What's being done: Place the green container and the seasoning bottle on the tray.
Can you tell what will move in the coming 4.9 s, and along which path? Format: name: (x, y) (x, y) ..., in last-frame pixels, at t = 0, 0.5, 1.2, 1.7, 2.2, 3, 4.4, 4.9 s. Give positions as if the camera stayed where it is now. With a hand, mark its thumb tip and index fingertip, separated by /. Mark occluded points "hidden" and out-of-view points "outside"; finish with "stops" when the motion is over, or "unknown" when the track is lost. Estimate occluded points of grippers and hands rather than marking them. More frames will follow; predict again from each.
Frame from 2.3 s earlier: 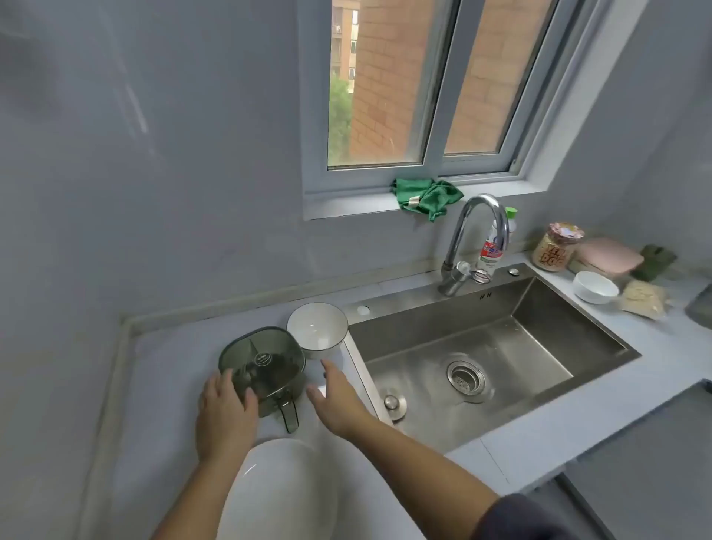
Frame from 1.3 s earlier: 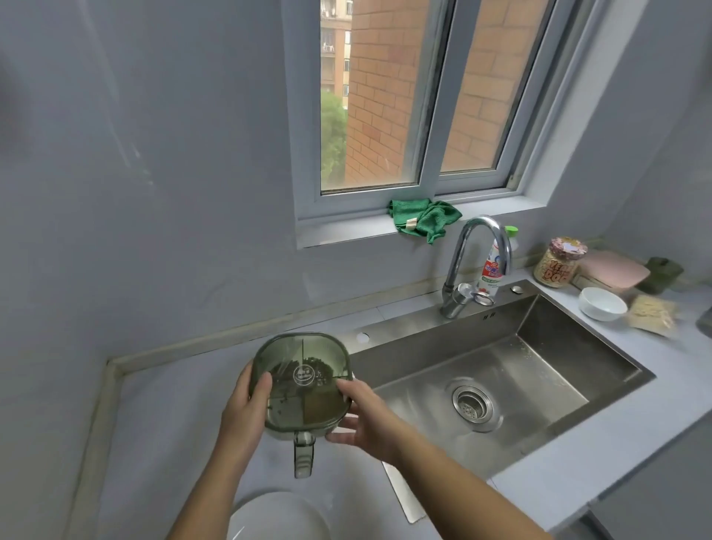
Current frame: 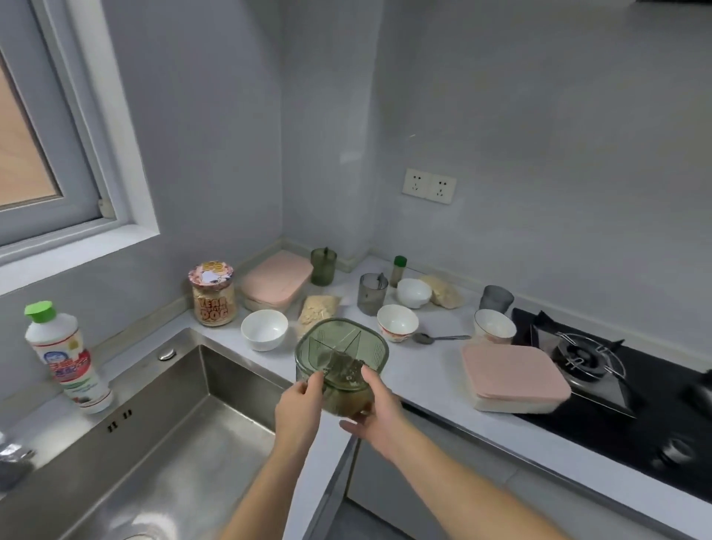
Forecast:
green lidded seasoning container: (342, 364) (334, 283) (367, 231) (376, 226) (438, 284) outside outside outside
green-capped seasoning bottle: (397, 271) (397, 271) (398, 266) (415, 244) (498, 291) outside outside outside
left hand: (317, 371)/(324, 398) (310, 298)/(311, 319) (343, 252)/(344, 264) (349, 247)/(347, 265) (396, 298)/(396, 319) outside outside outside
right hand: (357, 370)/(347, 379) (383, 300)/(383, 301) (395, 269)/(399, 263) (411, 249)/(415, 245) (484, 297)/(492, 288) outside outside outside

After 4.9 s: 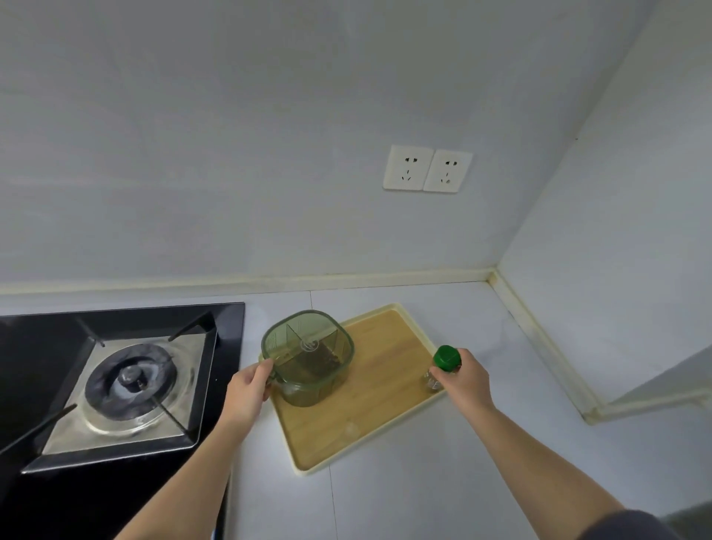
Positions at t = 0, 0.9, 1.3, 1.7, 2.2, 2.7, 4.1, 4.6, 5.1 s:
green lidded seasoning container: (308, 356) (298, 300) stops
green-capped seasoning bottle: (442, 367) (454, 364) (424, 334) stops
wooden tray with cream rim: (358, 385) (362, 379) (358, 366) (351, 342) (344, 325) stops
left hand: (269, 358)/(269, 384) (273, 419)/(257, 413) (272, 408)/(275, 402) (300, 376)/(275, 363) (288, 374)/(266, 352) (284, 370)/(263, 345) (250, 303)/(248, 304) (251, 315)/(241, 312) (258, 333)/(260, 336)
right hand: (432, 369)/(443, 360) (439, 374)/(450, 369) (429, 379)/(444, 379) (426, 375)/(433, 365) (414, 362)/(422, 352) (411, 363)/(420, 352) (415, 363)/(422, 351) stops

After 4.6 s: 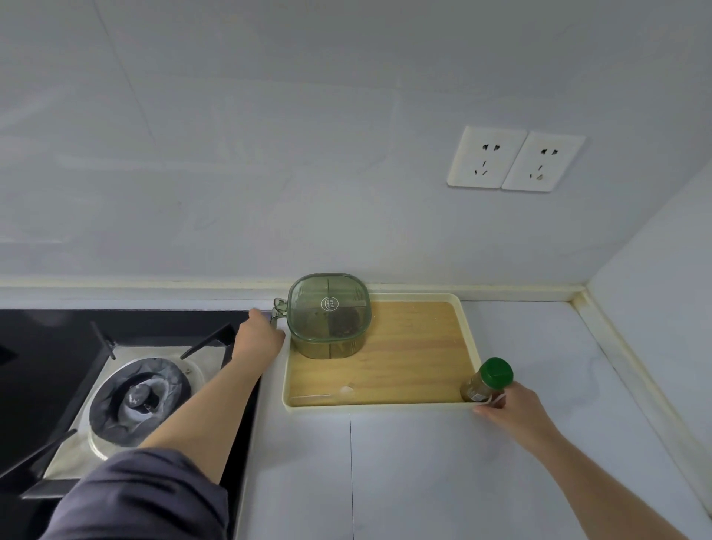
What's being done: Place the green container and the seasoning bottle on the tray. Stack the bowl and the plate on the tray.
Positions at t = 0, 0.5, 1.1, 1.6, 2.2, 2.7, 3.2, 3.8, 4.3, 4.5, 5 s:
left hand: (276, 331)/(265, 326) (282, 352)/(285, 355) (236, 485)/(239, 450) unknown
right hand: (474, 412)/(482, 395) (475, 412)/(481, 397) (406, 481)/(431, 439) outside unknown

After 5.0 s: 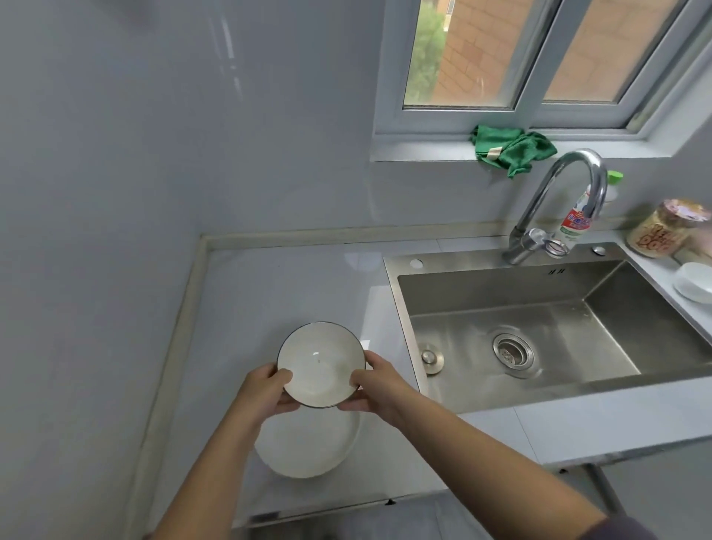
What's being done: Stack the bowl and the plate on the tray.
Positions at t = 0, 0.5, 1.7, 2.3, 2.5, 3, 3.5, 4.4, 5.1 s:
white bowl with dark rim: (322, 364) (306, 407) (333, 404) outside outside hidden hidden hidden hidden
white plate: (308, 432) (308, 432) (323, 456) outside outside outside hidden hidden hidden
left hand: (288, 376)/(298, 372) (267, 421)/(279, 415) (303, 388)/(295, 391) (673, 495)/(625, 493) outside unknown
right hand: (354, 385)/(346, 357) (338, 432)/(334, 394) (369, 412)/(377, 399) outside outside unknown

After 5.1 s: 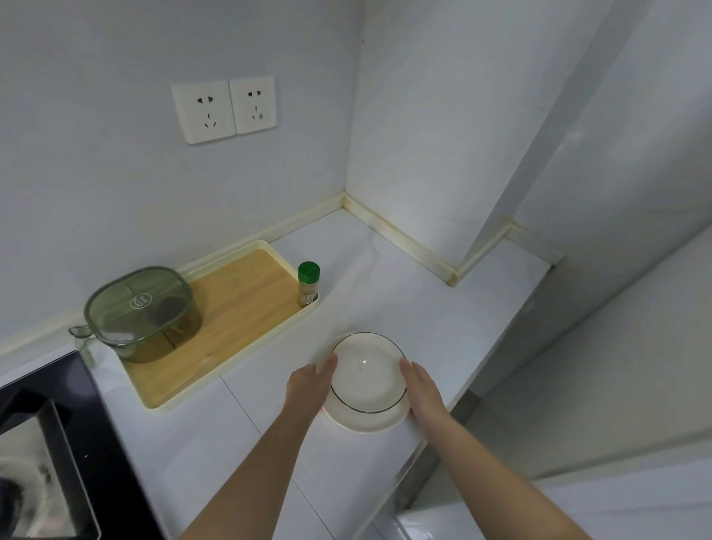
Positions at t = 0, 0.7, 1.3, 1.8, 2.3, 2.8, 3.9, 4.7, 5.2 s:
wooden tray with cream rim: (214, 321) (214, 321) (214, 321) (214, 321) (214, 321) (214, 321) (214, 321) (224, 312) (265, 284)
white bowl with dark rim: (368, 373) (379, 324) (366, 248) (356, 230) (349, 222) (347, 213) stops
white plate: (366, 418) (376, 361) (363, 274) (355, 253) (350, 246) (348, 235) stops
left hand: (332, 352)/(327, 376) (340, 349)/(345, 342) (337, 277)/(333, 268) (329, 259)/(332, 254) (323, 253)/(325, 246) (321, 242)/(326, 239) (272, 340)/(284, 339) (155, 405)/(159, 390) (212, 377)/(212, 360)
right hand: (402, 360)/(394, 363) (417, 352)/(411, 337) (401, 270)/(389, 265) (389, 253)/(379, 250) (381, 243)/(369, 242) (377, 233)/(368, 235) (341, 307)/(336, 310) (315, 305)/(307, 300) (342, 285)/(335, 278)

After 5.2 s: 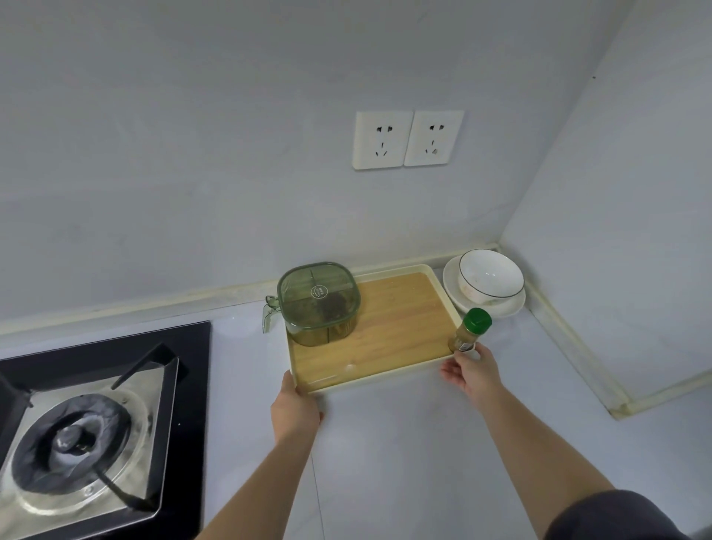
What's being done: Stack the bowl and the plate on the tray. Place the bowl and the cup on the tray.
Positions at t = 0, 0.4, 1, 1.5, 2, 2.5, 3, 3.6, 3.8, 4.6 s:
wooden tray with cream rim: (376, 327) (379, 327) (311, 437) hidden hidden hidden hidden hidden hidden hidden
left hand: (295, 401)/(301, 381) (304, 381)/(292, 371) outside unknown
right hand: (459, 357)/(455, 347) (448, 364)/(452, 355) outside unknown

